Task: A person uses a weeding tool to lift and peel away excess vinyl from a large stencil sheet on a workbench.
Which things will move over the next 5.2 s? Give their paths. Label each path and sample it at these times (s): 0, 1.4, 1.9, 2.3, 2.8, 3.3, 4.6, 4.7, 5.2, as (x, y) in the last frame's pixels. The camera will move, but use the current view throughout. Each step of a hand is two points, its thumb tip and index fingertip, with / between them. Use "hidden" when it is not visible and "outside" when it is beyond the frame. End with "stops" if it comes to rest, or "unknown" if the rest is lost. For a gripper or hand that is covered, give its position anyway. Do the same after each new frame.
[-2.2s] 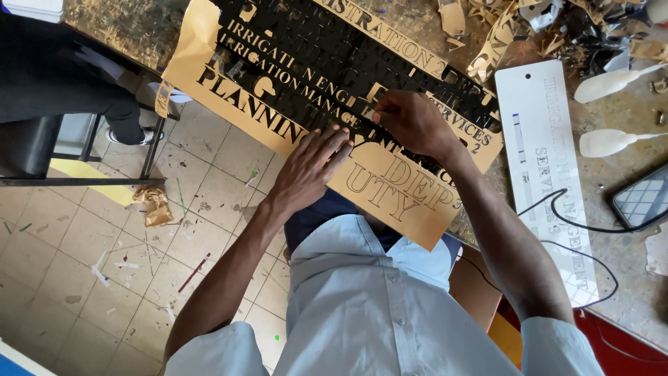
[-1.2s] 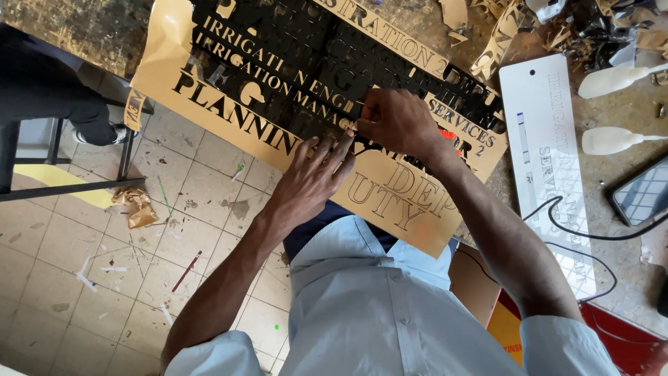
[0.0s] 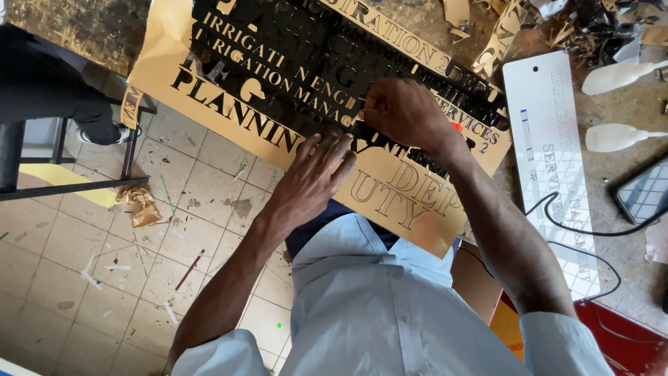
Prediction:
orange utility knife: (434, 123) (419, 117) (431, 111) (419, 112) (419, 101) (411, 110) (410, 102) (409, 96) (410, 95)
right hand: (362, 115)/(368, 111) (341, 111)/(361, 114) (349, 102)/(366, 107) (356, 114)/(355, 112) (357, 106)/(362, 109) (336, 107)/(350, 102) (337, 113)/(358, 116) (336, 113)/(356, 116) (332, 102)/(344, 104)

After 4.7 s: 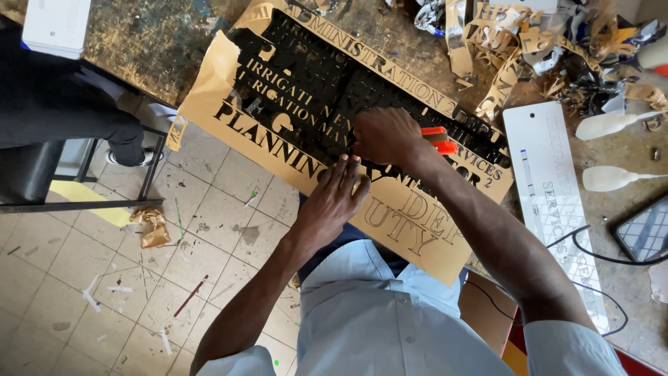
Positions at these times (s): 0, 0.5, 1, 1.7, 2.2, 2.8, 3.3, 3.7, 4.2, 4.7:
orange utility knife: (421, 133) (423, 131) (418, 127) (422, 133) (417, 121) (399, 107) (416, 118) (418, 119) (421, 125) (395, 105)
right hand: (355, 145)/(373, 148) (353, 134)/(363, 137) (353, 135)/(365, 140) (352, 140)/(365, 141) (351, 138)/(352, 133) (347, 142)/(354, 134) (358, 141)/(359, 136) (357, 141)/(360, 139) (355, 134)/(373, 137) (344, 143)/(351, 134)

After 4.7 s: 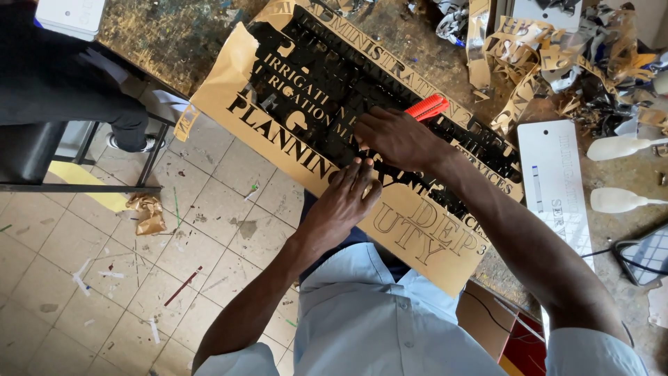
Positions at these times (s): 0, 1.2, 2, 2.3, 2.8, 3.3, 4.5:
orange utility knife: (412, 113) (419, 113) (417, 112) (417, 110) (419, 108) (414, 98) (422, 110)
right hand: (358, 146)/(365, 138) (391, 136)/(372, 140) (392, 134)/(370, 138) (390, 136)/(367, 139) (394, 135)/(374, 139) (391, 134)/(377, 142) (387, 136)/(381, 140)

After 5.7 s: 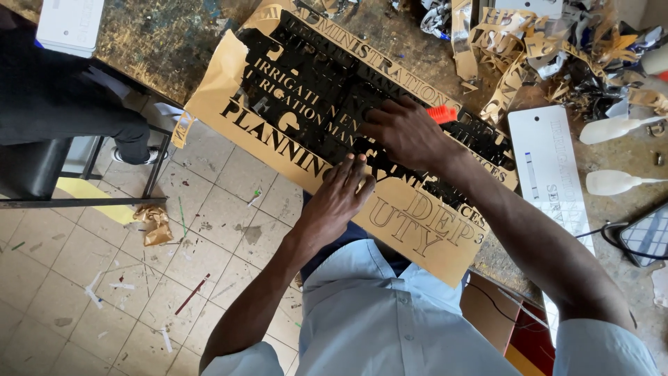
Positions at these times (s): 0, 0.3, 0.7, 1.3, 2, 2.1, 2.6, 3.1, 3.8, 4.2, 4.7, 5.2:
orange utility knife: (420, 119) (424, 132) (423, 134) (421, 132) (416, 117) (404, 100) (390, 89) (387, 86) (389, 95) (388, 93) (413, 123) (412, 115)
right hand: (373, 131)/(367, 133) (371, 132)/(364, 126) (355, 134)/(371, 136) (354, 125)/(369, 130) (358, 125)/(357, 120) (350, 131)/(351, 127) (353, 125)/(350, 132) (350, 124)/(348, 132) (354, 132)/(354, 142) (355, 134)/(357, 142) (353, 126)/(351, 123) (348, 127)/(352, 126)

